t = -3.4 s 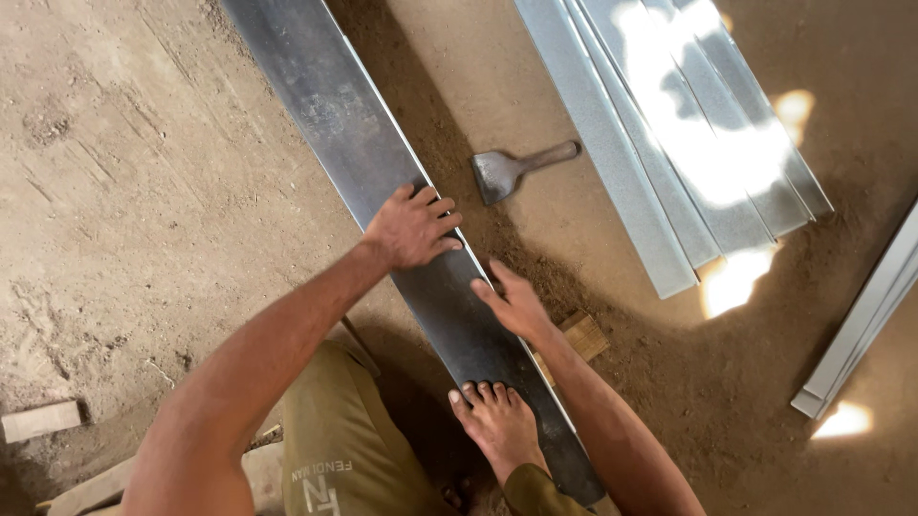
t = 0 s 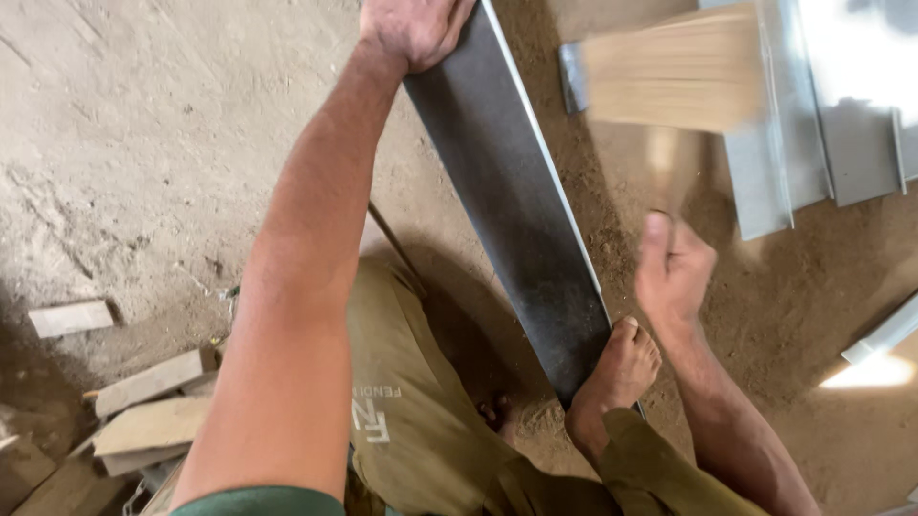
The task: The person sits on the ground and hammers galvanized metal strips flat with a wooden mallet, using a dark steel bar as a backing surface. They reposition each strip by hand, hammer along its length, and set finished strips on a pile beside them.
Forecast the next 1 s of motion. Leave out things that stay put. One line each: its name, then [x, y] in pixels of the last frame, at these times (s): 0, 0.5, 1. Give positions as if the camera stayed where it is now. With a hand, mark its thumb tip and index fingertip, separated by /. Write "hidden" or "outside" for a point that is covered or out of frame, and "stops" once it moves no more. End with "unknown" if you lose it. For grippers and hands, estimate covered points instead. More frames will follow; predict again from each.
wooden mallet: [671, 79] [626, 9] [767, 143]
right hand: [642, 225]/[638, 266] [631, 162]/[633, 212] [720, 269]/[698, 308]

